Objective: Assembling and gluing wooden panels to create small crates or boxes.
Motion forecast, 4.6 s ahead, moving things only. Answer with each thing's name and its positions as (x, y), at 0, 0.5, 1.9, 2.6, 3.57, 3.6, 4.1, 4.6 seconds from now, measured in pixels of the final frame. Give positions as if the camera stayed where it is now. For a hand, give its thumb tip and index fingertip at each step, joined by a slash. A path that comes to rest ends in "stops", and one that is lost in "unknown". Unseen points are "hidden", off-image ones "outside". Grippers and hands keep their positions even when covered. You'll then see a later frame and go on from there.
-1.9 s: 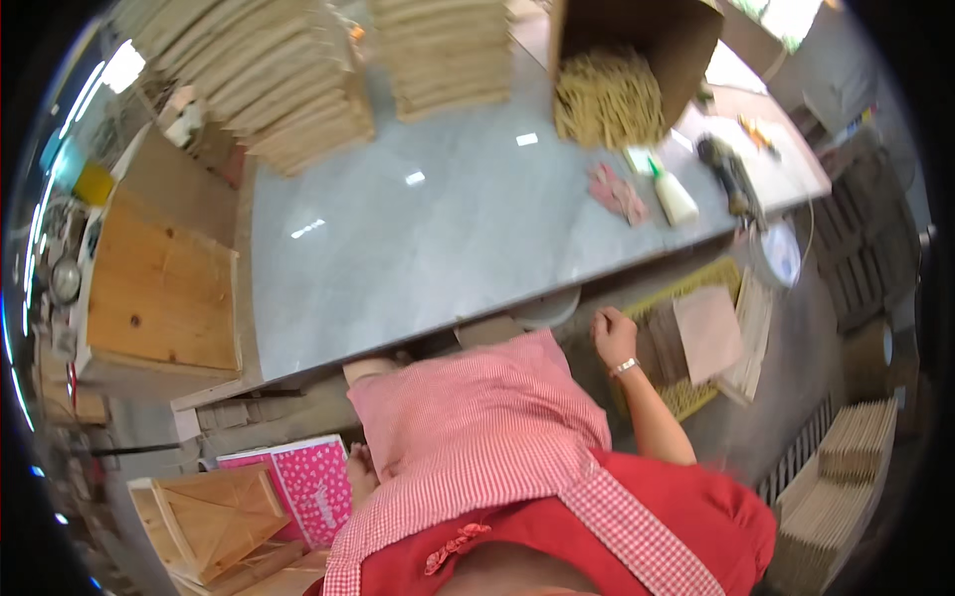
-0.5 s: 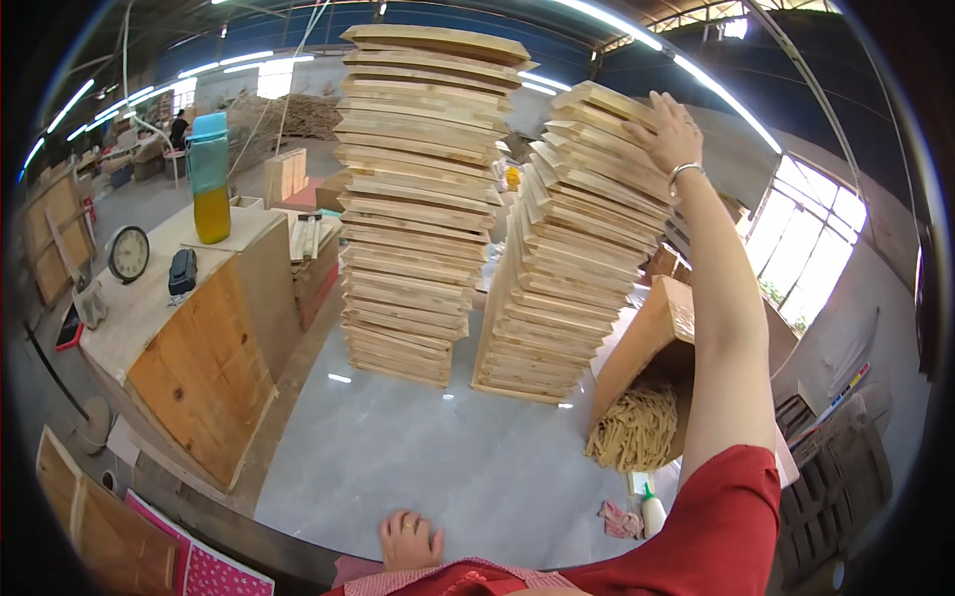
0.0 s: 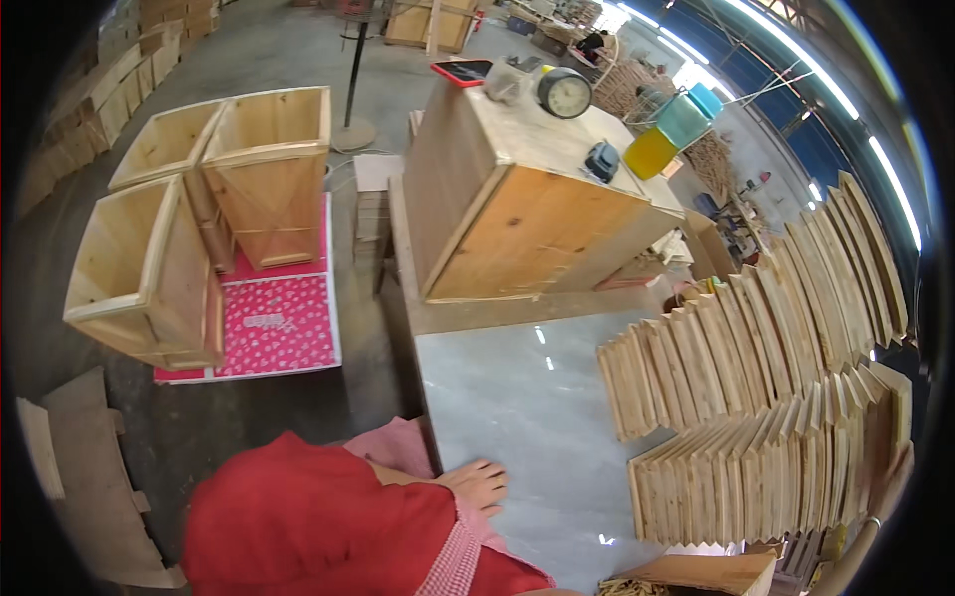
plain framed wooden panel: (885, 461) (862, 523) (527, 530) (523, 487) (486, 487) (482, 467) (531, 405) (523, 508)
left hand: (498, 508)/(500, 493) (800, 584)/(809, 538) (489, 539)/(502, 540) (418, 492)/(417, 493) (405, 443)/(411, 437) (403, 436)/(410, 426) (422, 421)/(445, 396) (449, 480)/(475, 486)

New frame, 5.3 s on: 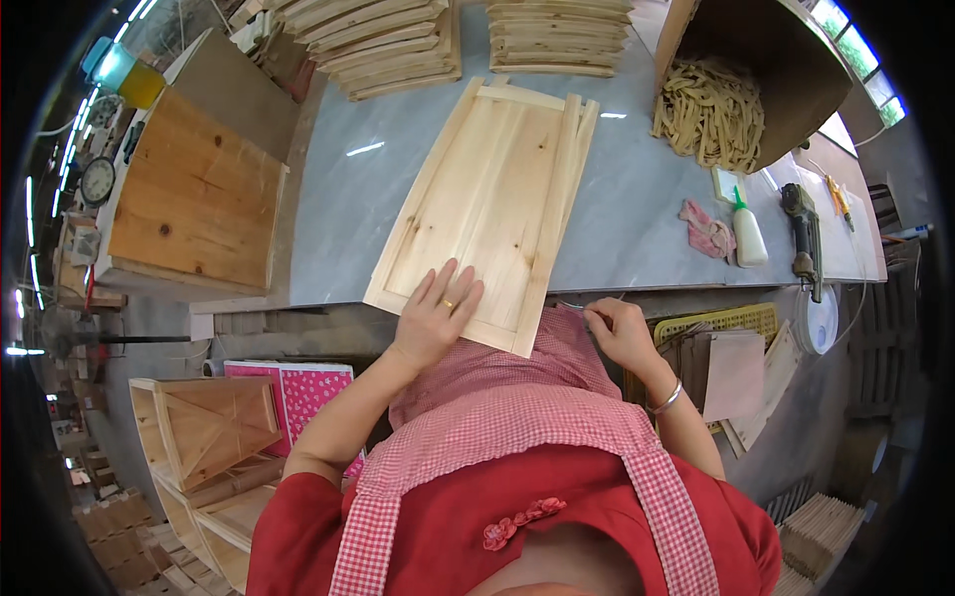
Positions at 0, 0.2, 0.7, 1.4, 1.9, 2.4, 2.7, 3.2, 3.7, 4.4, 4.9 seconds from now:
plain framed wooden panel: (485, 209) (427, 172) (547, 259) (534, 266) (535, 243) (532, 237) (534, 238) (535, 245) (539, 244) (553, 238) (546, 238)
framed wooden panel with dark knots: (577, 171) (458, 195) (486, 222) (468, 232) (476, 201) (475, 204) (480, 211) (482, 207) (479, 204) (493, 202) (484, 209)
left hand: (462, 314)/(478, 280) (420, 291)/(408, 261) (410, 290)/(413, 279) (421, 344)/(424, 330) (439, 293)/(443, 292) (446, 295)/(449, 294) (426, 304)/(437, 303) (415, 371)/(420, 365) (386, 390)/(387, 384) (361, 381)/(367, 379) (431, 305)/(435, 303)
right hand: (590, 316)/(591, 312) (603, 304)/(602, 301) (614, 166)/(616, 151) (537, 153)/(546, 135) (548, 122)/(555, 110) (546, 118)/(555, 106) (544, 118)/(553, 106) (550, 114)/(560, 101) (552, 116)/(562, 101) (553, 121)/(563, 107) (546, 127)/(557, 111)

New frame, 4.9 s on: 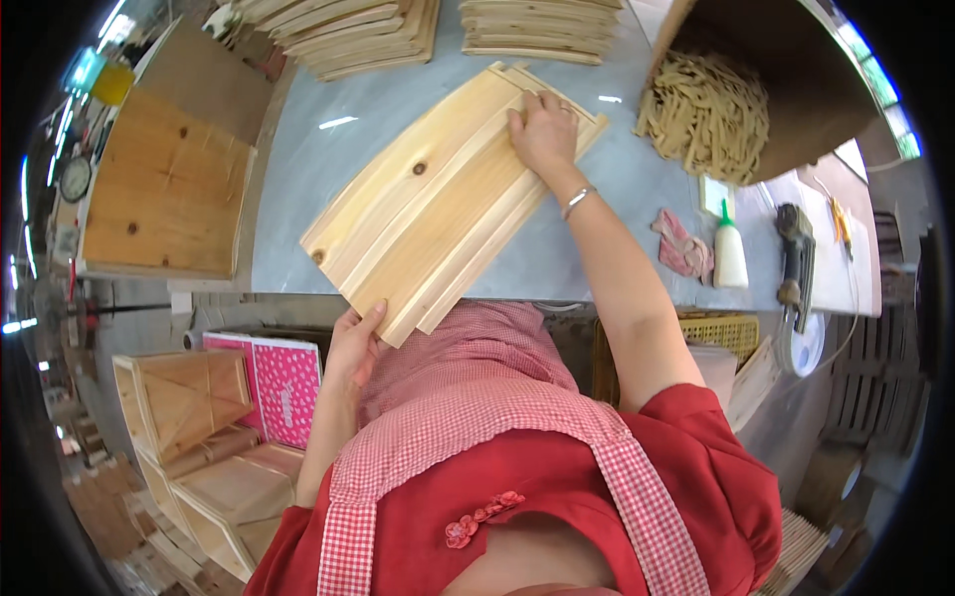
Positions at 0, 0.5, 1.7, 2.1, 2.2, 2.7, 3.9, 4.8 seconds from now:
plain framed wooden panel: (500, 235) (487, 239) (500, 231) (547, 207) (467, 214) (498, 235) (477, 248) (488, 244)
framed wooden panel with dark knots: (436, 201) (432, 198) (441, 190) (518, 149) (404, 186) (443, 199) (450, 252) (466, 96)
cross-braced wooden panel: hidden hidden hidden hidden hidden (74, 265) (292, 231) (368, 236)
cross-braced wooden panel: hidden hidden hidden hidden hidden hidden (401, 284) (456, 255)
left hand: (377, 300)/(384, 296) (347, 299)/(347, 297) unknown
right hand: (514, 113)/(529, 96) (519, 115)/(531, 95) (525, 113)/(537, 94) (548, 109)/(563, 94) (499, 102)/(512, 83) (520, 107)/(533, 90) (383, 61)/(418, 54) (556, 144)/(565, 131)

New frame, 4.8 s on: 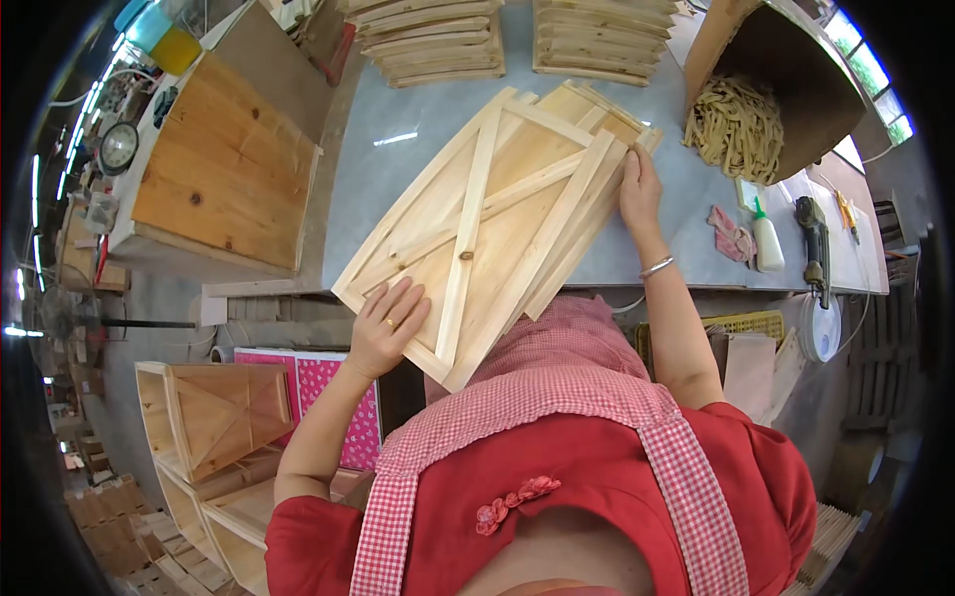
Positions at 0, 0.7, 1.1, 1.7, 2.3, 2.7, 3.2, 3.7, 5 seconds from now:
framed wooden panel with dark knots: (570, 107) (559, 251) (564, 237) stops
cross-braced wooden panel: (470, 231) (545, 245) (539, 247) (525, 259) (525, 250) (525, 250) (528, 244) (526, 246) (545, 230)
cross-braced wooden panel: (564, 246) (476, 199) (475, 211) (459, 228) (465, 215) (467, 211) (469, 209) (466, 211) (483, 204)
left hand: (413, 328)/(425, 303) (382, 276)/(386, 257) (400, 284)/(409, 277) (376, 314)/(380, 306) (375, 283)/(378, 279) (382, 277)/(385, 272) (382, 285)/(384, 280) unknown
right hand: (632, 155)/(633, 145) (647, 141)/(644, 135) (568, 119)/(578, 109) (551, 133)/(569, 121) (555, 125)/(569, 124) (557, 119)/(571, 124) (554, 119)/(568, 125) (561, 124)/(574, 130) (759, 249)/(779, 252)

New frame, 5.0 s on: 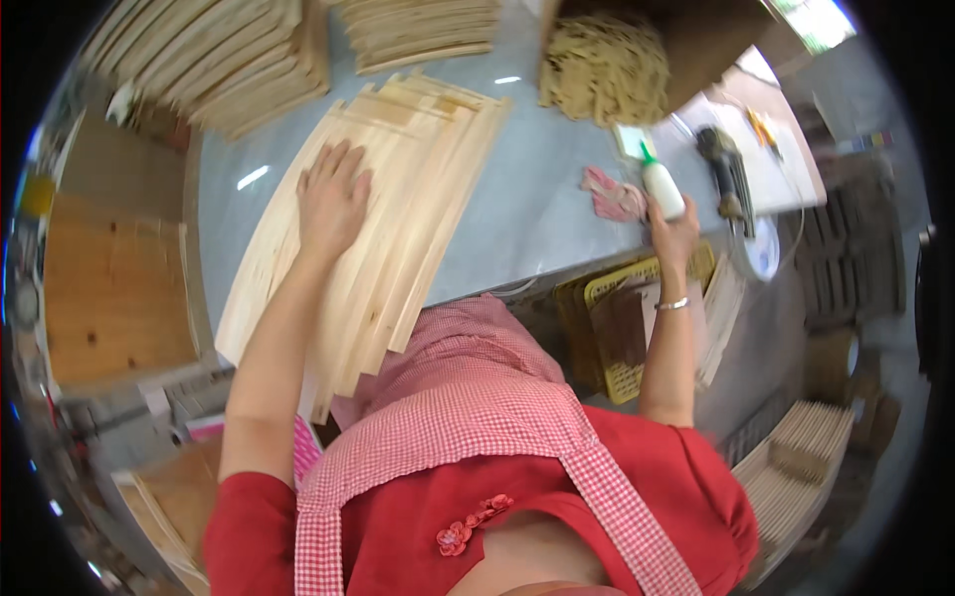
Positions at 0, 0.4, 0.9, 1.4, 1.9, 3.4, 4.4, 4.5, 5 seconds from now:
white glue bottle with green nozzle: (662, 186) (605, 124) (465, 72) (539, 97) (444, 75) (417, 92) (509, 152) (503, 154) (428, 296)
left hand: (366, 174)/(358, 149) (368, 181)/(359, 157) (371, 181)/(363, 157) (370, 180)/(361, 157) (373, 181)/(365, 157) (376, 176)/(364, 153) (341, 188)/(328, 163) (327, 212)/(312, 186) (326, 215)/(312, 192)
right hand: (658, 199)/(684, 196) (617, 128)/(632, 130) (462, 75)/(493, 58) (541, 99)/(560, 82) (445, 78)/(469, 58) (425, 89)/(451, 75) (528, 143)/(537, 147) (522, 142)/(534, 146) (449, 278)/(468, 252)

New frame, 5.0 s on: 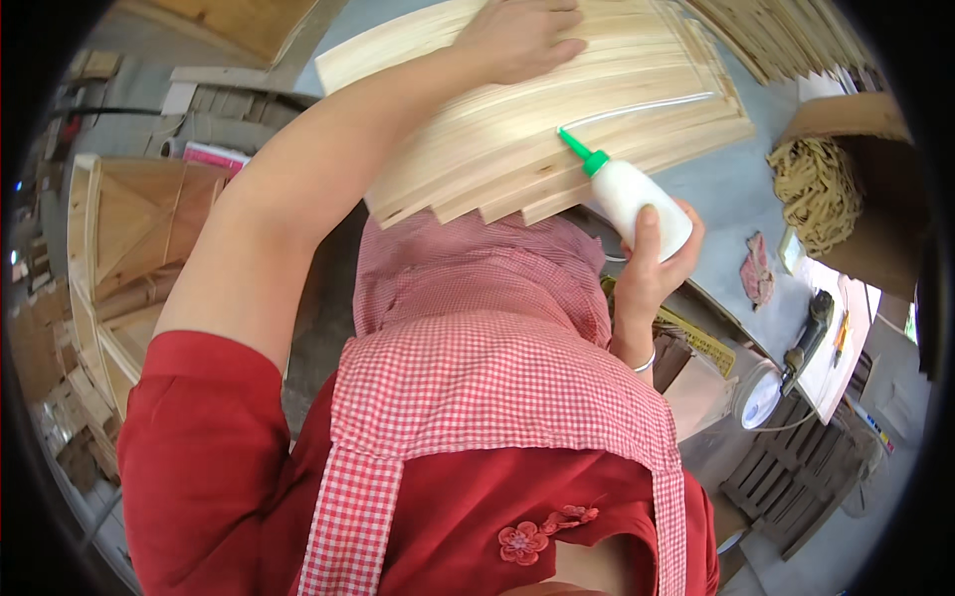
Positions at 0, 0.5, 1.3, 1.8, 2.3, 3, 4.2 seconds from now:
white glue bottle with green nozzle: (637, 206) (507, 250) (752, 187) (725, 193) (560, 258) (711, 218) (601, 263)
left hand: (580, 47)/(574, 19) (579, 47)/(565, 30) (565, 48)/(568, 16) (562, 44)/(565, 12) (578, 46)/(573, 14) (560, 44)/(563, 13) (573, 43)/(571, 12)
right hand: (649, 207)/(669, 202) (503, 258)/(543, 223) (764, 194)/(757, 202) (736, 195)/(737, 203) (565, 263)/(596, 241) (725, 228)/(722, 225) (610, 266)/(634, 253)

